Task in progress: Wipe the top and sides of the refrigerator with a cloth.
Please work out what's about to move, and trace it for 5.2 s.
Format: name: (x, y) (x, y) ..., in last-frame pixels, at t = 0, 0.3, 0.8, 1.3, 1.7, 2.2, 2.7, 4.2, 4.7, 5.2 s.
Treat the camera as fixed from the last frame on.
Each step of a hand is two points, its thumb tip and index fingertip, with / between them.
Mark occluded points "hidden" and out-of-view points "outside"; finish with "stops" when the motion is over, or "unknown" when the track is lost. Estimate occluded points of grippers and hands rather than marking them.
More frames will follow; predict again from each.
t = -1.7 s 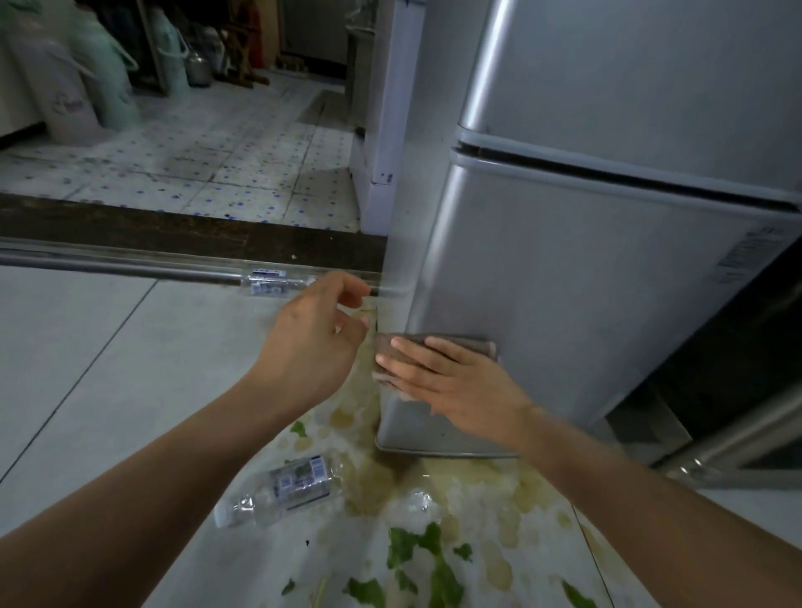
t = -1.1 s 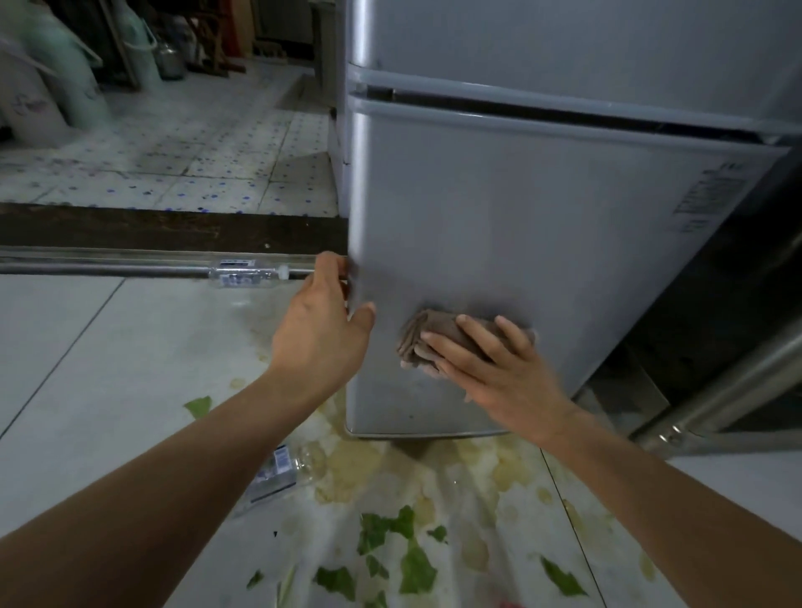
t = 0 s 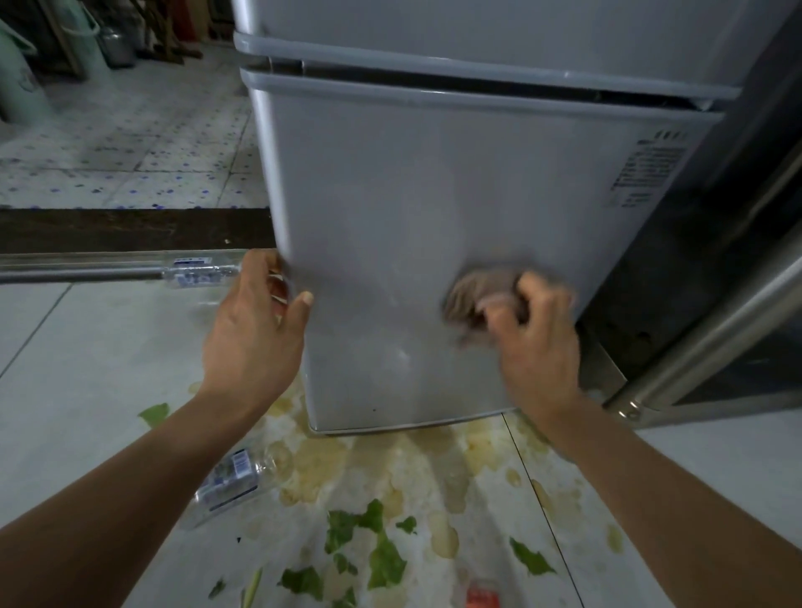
brown cloth: (489, 301) (529, 283) (546, 316) (568, 334) (542, 311) (435, 382) (387, 398) (326, 401) (385, 406) (423, 374)
left hand: (306, 288)/(286, 266) (309, 300)/(289, 273) (307, 317)/(293, 310) (307, 319)/(297, 313) (304, 325)/(291, 308) (307, 340)/(296, 331) (285, 366)/(300, 324) (241, 411)/(249, 371) (311, 390)/(302, 366) (315, 379)/(302, 377)
right hand: (504, 304)/(498, 299) (535, 296)/(545, 282) (544, 329)/(563, 308) (530, 362)/(586, 338) (536, 335)/(564, 305) (442, 379)/(446, 364) (393, 413)/(369, 403) (297, 412)/(312, 410) (389, 431)/(377, 427) (422, 386)/(423, 375)

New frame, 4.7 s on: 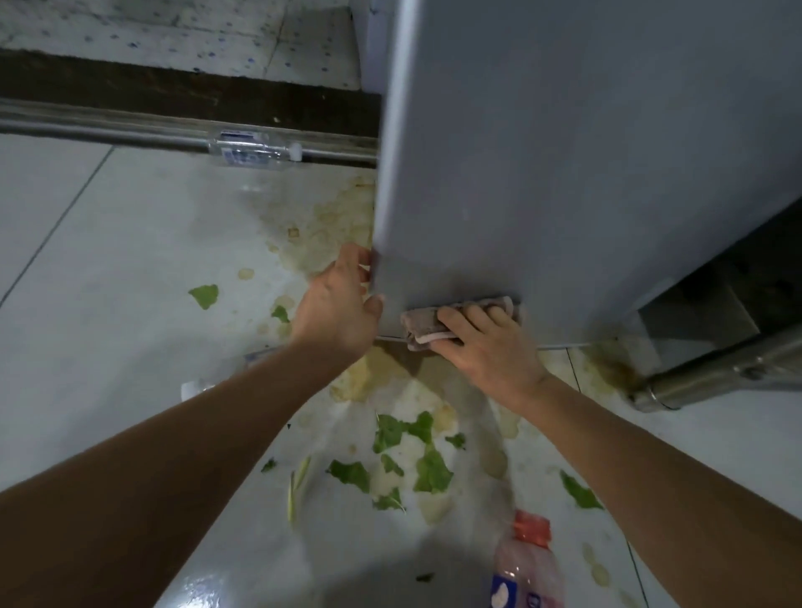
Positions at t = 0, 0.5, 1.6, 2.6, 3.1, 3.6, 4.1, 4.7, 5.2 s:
brown cloth: (451, 322) (511, 291) (620, 316) (496, 343) (563, 346) (535, 348) (426, 343) (375, 340) (399, 311)
left hand: (380, 290)/(373, 262) (386, 278)/(371, 275) (386, 280)/(371, 276) (388, 279)/(369, 272) (388, 281)/(370, 275) (390, 282)/(370, 277) (353, 301)/(374, 270) (286, 300)/(305, 274) (285, 310)/(299, 282)
right hand: (451, 348)/(441, 342) (508, 305)/(510, 292) (591, 323)/(647, 311) (475, 346)/(508, 344) (541, 343)/(585, 340) (532, 344)/(572, 348) (411, 339)/(469, 346) (385, 353)/(386, 331) (390, 324)/(373, 304)

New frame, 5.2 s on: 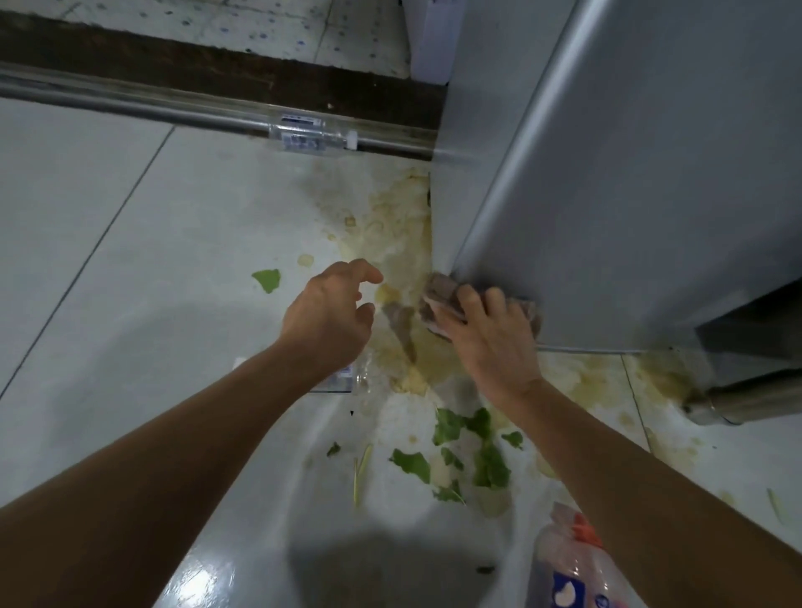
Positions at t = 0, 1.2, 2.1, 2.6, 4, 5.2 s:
brown cloth: (469, 307) (606, 362) (637, 247) hidden hidden hidden
left hand: (368, 299)/(380, 273) (463, 280)/(454, 274) (376, 265)/(354, 174) unknown
right hand: (459, 319)/(443, 298) (626, 398)/(612, 368) (720, 306)/(597, 180) unknown

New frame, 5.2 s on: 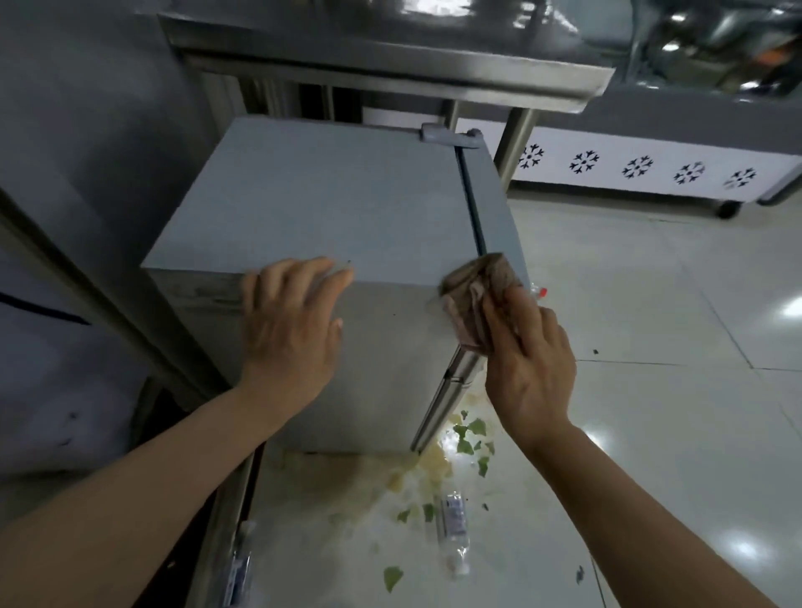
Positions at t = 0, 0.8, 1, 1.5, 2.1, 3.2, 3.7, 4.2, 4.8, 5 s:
brown cloth: (480, 298) (445, 360) (446, 288) (361, 303) (269, 293) (232, 338) (250, 323) (329, 358) (403, 364) (440, 329)
left hand: (331, 321)/(339, 272) (337, 304)/(338, 266) (279, 297)/(269, 254) (217, 303)/(200, 254) (179, 303)/(168, 256) (156, 371)/(118, 339) (225, 377)/(192, 341) (263, 380)/(220, 347) (312, 383)/(306, 346) (336, 381)/(342, 347)
right hand: (499, 318)/(490, 290) (453, 370)/(457, 352) (452, 310)/(461, 281) (368, 322)/(370, 288) (287, 311)/(259, 283) (217, 358)/(195, 339) (263, 322)/(243, 309) (345, 364)/(329, 345) (414, 368)/(409, 346) (455, 338)/(453, 323)

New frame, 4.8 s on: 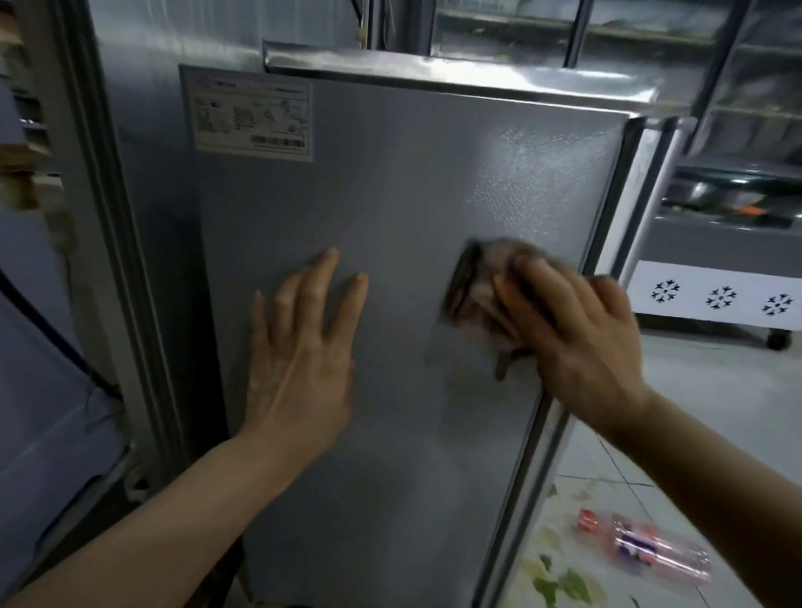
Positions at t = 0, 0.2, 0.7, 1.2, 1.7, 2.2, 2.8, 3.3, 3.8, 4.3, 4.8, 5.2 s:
brown cloth: (495, 297) (552, 224) (525, 380) (474, 474) (398, 467) (342, 425) (300, 443) (247, 372) (274, 482) (349, 538) (405, 484) (466, 452)
left hand: (344, 365)/(349, 279) (380, 371)/(401, 287) (368, 416)/(392, 335) (357, 410)/(389, 341) (288, 437)/(312, 358) (234, 456)/(254, 374) (236, 465)/(206, 378) (196, 479)/(168, 403) (204, 517)/(186, 435) (259, 511)/(225, 428) (311, 525)/(335, 442) (338, 525)/(386, 451)
right hand: (514, 297)/(505, 263) (576, 241)/(576, 198) (547, 382)/(534, 350) (482, 502)/(449, 478) (391, 488)/(358, 465) (343, 448)/(317, 422) (300, 467)/(266, 444) (243, 394)/(207, 367) (281, 499)/(237, 492) (355, 558)/(318, 541) (420, 501)/(395, 482) (491, 465)/(472, 438)

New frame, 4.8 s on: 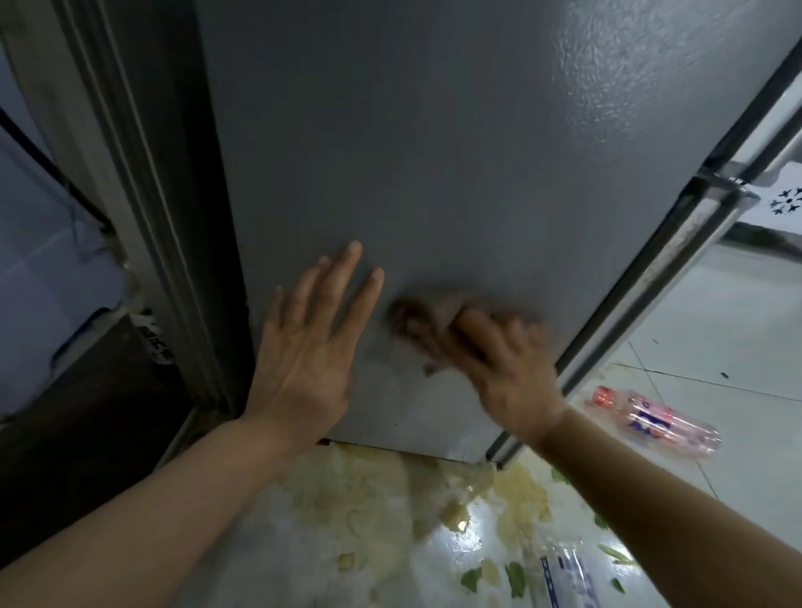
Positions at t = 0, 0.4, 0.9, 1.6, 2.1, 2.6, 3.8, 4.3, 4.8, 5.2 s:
brown cloth: (449, 326) (537, 292) (545, 324) (496, 439) (447, 415) (395, 411) (303, 401) (278, 377) (315, 429) (414, 445)
left hand: (337, 359)/(370, 267) (367, 362)/(433, 284) (390, 354)/(446, 283) (381, 383)/(443, 334) (346, 375)/(401, 333) (280, 397)/(316, 331) (211, 423)/(220, 349) (213, 438)/(210, 371) (241, 434)/(247, 367) (274, 439)/(258, 364)
right hand: (464, 345)/(437, 322) (565, 308)/(549, 274) (574, 341)/(552, 314) (506, 439)/(490, 423) (474, 443)/(424, 419) (404, 426)/(373, 419) (296, 426)/(269, 414) (267, 385)/(247, 370) (316, 455)/(301, 453) (436, 464)/(394, 456)

